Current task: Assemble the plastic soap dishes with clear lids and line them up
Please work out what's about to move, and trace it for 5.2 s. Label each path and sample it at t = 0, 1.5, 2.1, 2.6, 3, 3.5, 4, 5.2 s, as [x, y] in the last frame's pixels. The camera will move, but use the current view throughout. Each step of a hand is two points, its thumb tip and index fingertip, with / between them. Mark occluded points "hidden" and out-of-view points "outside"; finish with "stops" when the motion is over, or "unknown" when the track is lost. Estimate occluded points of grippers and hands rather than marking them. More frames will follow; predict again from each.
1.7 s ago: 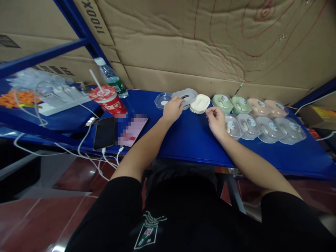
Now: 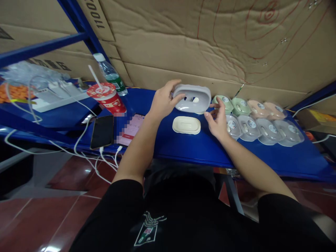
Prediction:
gray slotted soap tray: [192, 99] [187, 123] [187, 124] [187, 125] [187, 124] [210, 120] [214, 124] [214, 124]
clear lid with sticker: hidden [164, 100] [191, 108] [187, 121] [187, 121] [210, 117] [214, 121] [214, 121]
cream soap dish base: [200, 105] [200, 105] [200, 105] [200, 105] [200, 105] [200, 105] [200, 106] [181, 127]
left hand: [183, 95]/[180, 84] [166, 105]/[163, 105] [183, 97]/[182, 93] [179, 118]/[177, 123] [181, 119]/[177, 121] [203, 121]/[196, 132] [198, 119]/[200, 111] [183, 109]/[182, 99]
right hand: [203, 113]/[211, 98] [195, 119]/[202, 125] [203, 112]/[203, 105] [196, 118]/[195, 115] [198, 118]/[196, 115] [197, 126]/[194, 119] [188, 135]/[185, 128] [185, 133]/[182, 120]

